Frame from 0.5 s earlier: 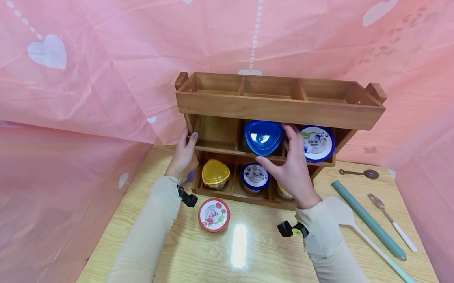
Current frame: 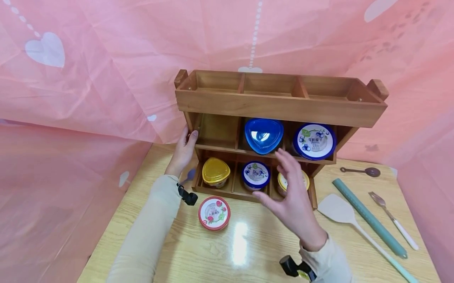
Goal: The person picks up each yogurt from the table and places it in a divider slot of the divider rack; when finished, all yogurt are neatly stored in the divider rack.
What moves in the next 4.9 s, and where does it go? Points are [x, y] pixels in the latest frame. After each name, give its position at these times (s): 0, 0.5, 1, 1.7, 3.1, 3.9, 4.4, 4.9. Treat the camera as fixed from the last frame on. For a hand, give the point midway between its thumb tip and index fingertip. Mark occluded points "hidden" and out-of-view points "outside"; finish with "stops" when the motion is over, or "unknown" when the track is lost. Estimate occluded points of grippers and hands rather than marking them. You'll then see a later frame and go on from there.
red-lidded strawberry yogurt cup: [214, 214] [214, 214] [214, 214] [214, 214] [218, 175] [208, 134] [211, 128] [211, 130]
right hand: [272, 173] [243, 199] [230, 213] [223, 214] [228, 175] [219, 135] [220, 127] [220, 129]

